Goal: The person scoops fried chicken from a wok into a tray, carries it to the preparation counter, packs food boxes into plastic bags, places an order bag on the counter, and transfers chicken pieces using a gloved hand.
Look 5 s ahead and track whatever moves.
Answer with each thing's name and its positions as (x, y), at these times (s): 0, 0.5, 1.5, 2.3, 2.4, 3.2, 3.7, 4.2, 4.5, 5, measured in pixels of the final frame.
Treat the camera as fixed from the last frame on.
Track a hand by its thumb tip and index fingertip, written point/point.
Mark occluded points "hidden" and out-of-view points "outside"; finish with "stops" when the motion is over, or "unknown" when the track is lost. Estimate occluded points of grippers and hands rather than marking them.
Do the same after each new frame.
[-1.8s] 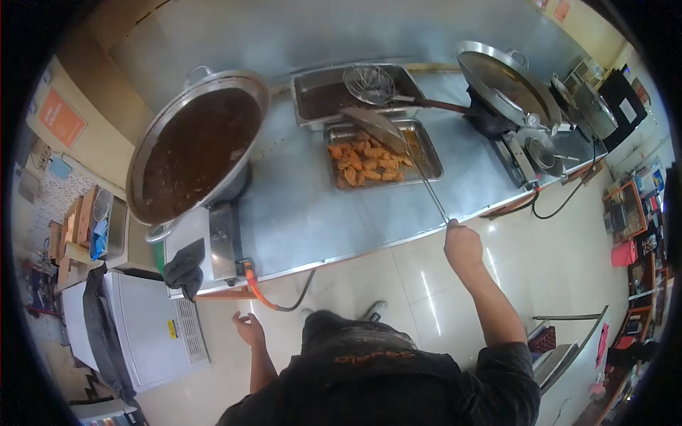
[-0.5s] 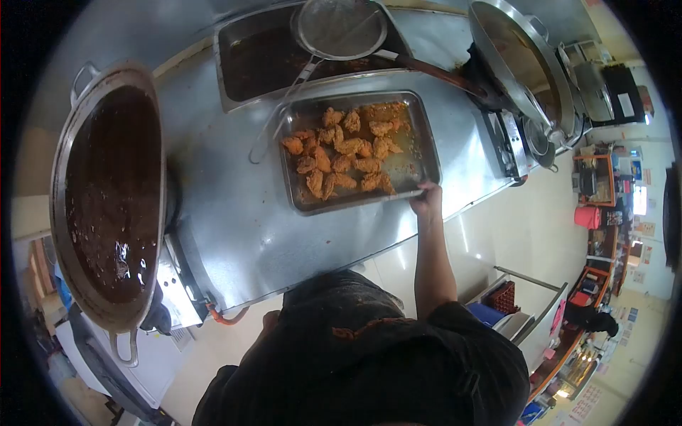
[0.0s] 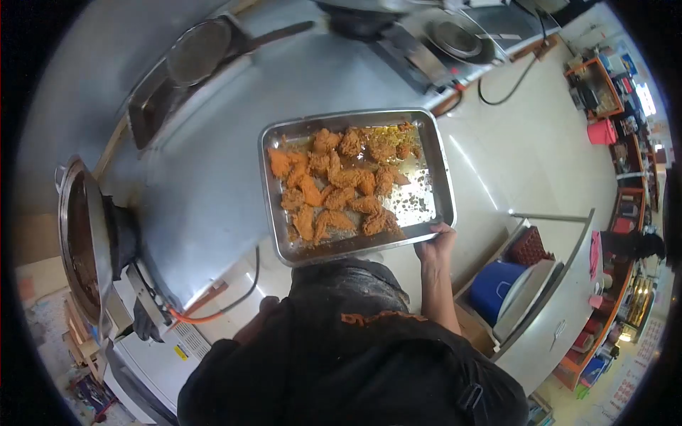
steel tray of fried chicken: (357, 185) (437, 208) (454, 211) (462, 87) (459, 68) outside outside outside (497, 6) (501, 14)
left hand: (286, 303)/(284, 308) (294, 334)/(292, 339) (221, 316)/(223, 321) (314, 82)/(314, 85) (302, 95)/(302, 96) outside outside outside outside outside
right hand: (445, 224)/(440, 202) (492, 272)/(488, 253) (475, 297)/(475, 279) (486, 115)/(487, 118) (483, 90)/(484, 93) outside outside outside outside/(491, 1) (488, 1)/(490, 6)

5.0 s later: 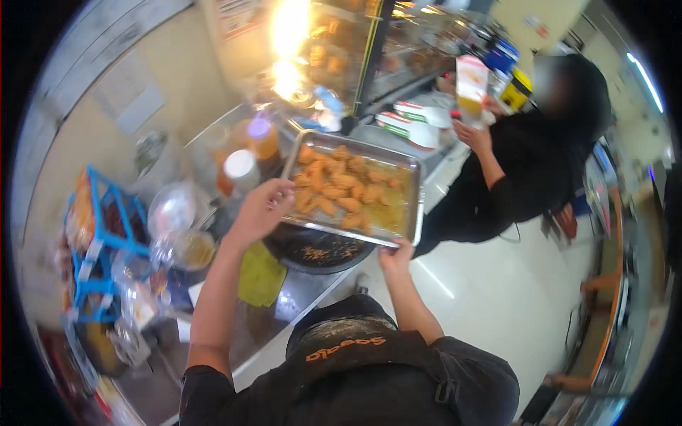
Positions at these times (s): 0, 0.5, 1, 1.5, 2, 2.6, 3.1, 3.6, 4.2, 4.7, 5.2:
left hand: (293, 202)/(293, 188) (341, 134)/(335, 127) (354, 142)/(347, 131) (300, 209)/(286, 203) (283, 236)/(268, 228) outside outside (247, 311)/(207, 311) (254, 290)/(228, 285) (223, 296)/(206, 286) (238, 350)/(221, 344)
right hand: (395, 238)/(395, 229) (402, 232)/(395, 244) (439, 100)/(444, 101) (430, 98)/(434, 100) (418, 134)/(420, 129) (401, 208)/(399, 198) (365, 218)/(362, 202) (388, 200)/(389, 192) (385, 230)/(379, 222) (353, 258)/(345, 244) (314, 100)/(313, 94)

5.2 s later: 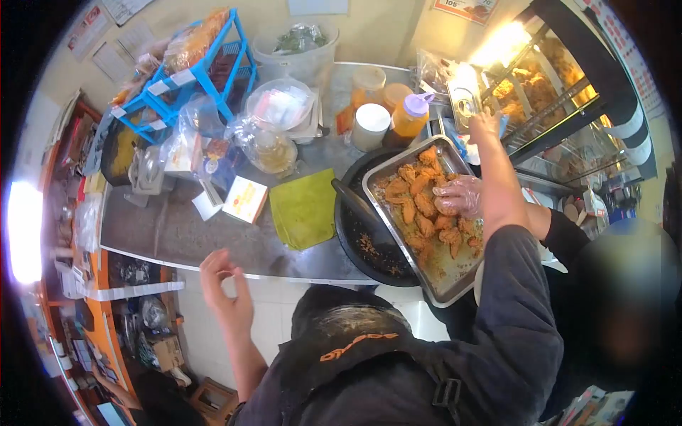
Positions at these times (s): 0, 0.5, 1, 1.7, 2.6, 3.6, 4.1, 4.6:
clear plastic glove: hidden (484, 138) (434, 163) (331, 186) (414, 242) (354, 200) (435, 115) (472, 91)
left hand: (235, 271)/(226, 255) (240, 259)/(227, 241) (436, 184)/(404, 131) (302, 209)/(297, 183) (390, 255)/(396, 252) (307, 204)/(307, 192) (403, 100)/(398, 91) (479, 97)/(464, 86)
right hand: (476, 126)/(478, 120) (496, 110)/(497, 112) (424, 107)/(430, 112) (336, 190)/(340, 185) (392, 269)/(416, 254) (419, 286)/(437, 280) (454, 302)/(468, 302) (484, 323)/(493, 322)

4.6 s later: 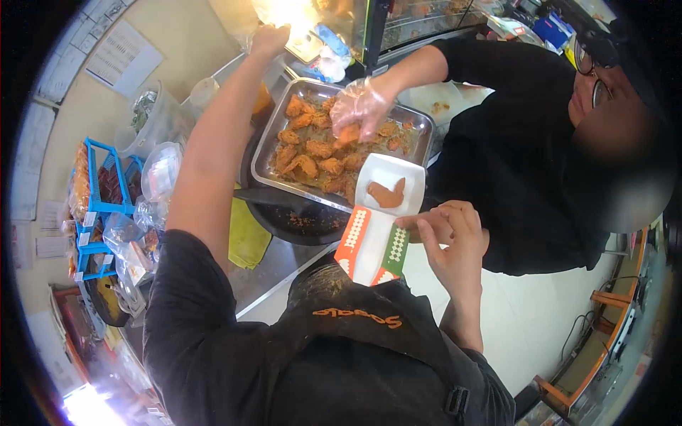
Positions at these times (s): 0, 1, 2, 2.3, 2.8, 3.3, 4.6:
white, orange and green takeout box: (380, 216) (363, 204) (335, 211) (272, 257) (217, 343) (181, 341) (154, 333)
left hand: (286, 26)/(271, 29) (321, 175)/(328, 175) (295, 196)/(307, 180) (228, 265)/(238, 247) (194, 355)/(201, 345) (180, 356)/(172, 345) (149, 288)/(154, 283)
right hand: (427, 224)/(439, 216) (412, 173)/(419, 167) (373, 178)/(375, 183) (285, 217)/(289, 217) (208, 322)/(215, 318) (177, 327)/(175, 318) (168, 308)/(163, 286)

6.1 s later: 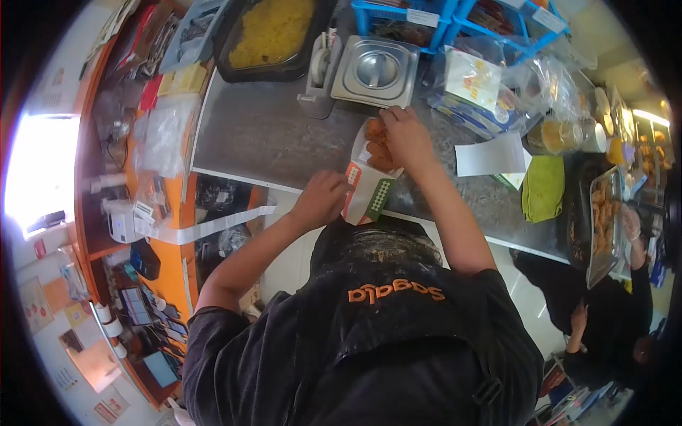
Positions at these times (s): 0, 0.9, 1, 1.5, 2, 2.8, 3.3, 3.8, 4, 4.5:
white, orange and green takeout box: (372, 170) (371, 167) (372, 173) (377, 184) (386, 185) (381, 179) (387, 199) (374, 162) (338, 160) (260, 147)
left hand: (344, 202)/(351, 192) (351, 204)/(358, 181) (344, 220)/(358, 203) (353, 227)/(374, 220) (363, 203)/(361, 188) (360, 155)/(356, 158) (371, 167)/(378, 171) (354, 175)/(349, 164) (317, 159)/(319, 155) (256, 135)/(253, 132)
right hand: (386, 135)/(386, 121) (390, 218)/(379, 205) (396, 222)/(389, 210) (404, 241)/(407, 223) (413, 206)/(422, 195) (397, 153)/(395, 158) (394, 172)/(391, 175) (396, 141)/(394, 143) (364, 141)/(362, 145) (279, 142)/(284, 146)

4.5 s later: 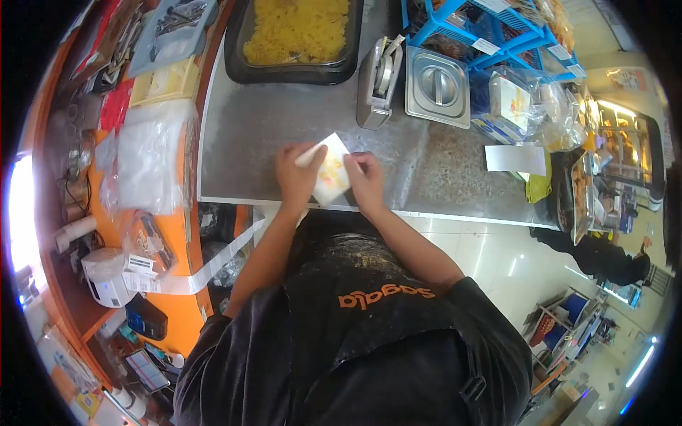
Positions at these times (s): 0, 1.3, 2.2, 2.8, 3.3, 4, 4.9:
white, orange and green takeout box: (329, 167) (292, 150) (383, 172) (552, 184) (554, 119) (539, 117) (593, 169)
white paper receipt: (516, 160) (516, 160) (516, 160) (516, 160) (516, 160) (516, 160) (564, 192)
clear plastic bag of food boxes: (511, 109) (511, 109) (511, 109) (511, 109) (512, 110) (523, 116) (544, 140)
left hand: (323, 152)/(311, 148) (298, 178)/(287, 125) (381, 188)/(380, 134) (560, 152)/(562, 137) (548, 99)/(543, 101) (567, 117)/(567, 98) (596, 110)/(586, 99)
right hand: (348, 159)/(349, 163) (378, 125)/(373, 130) (390, 180)/(398, 177) (558, 188)/(563, 174) (564, 125)/(555, 115) (543, 124)/(546, 127) (614, 169)/(615, 166)

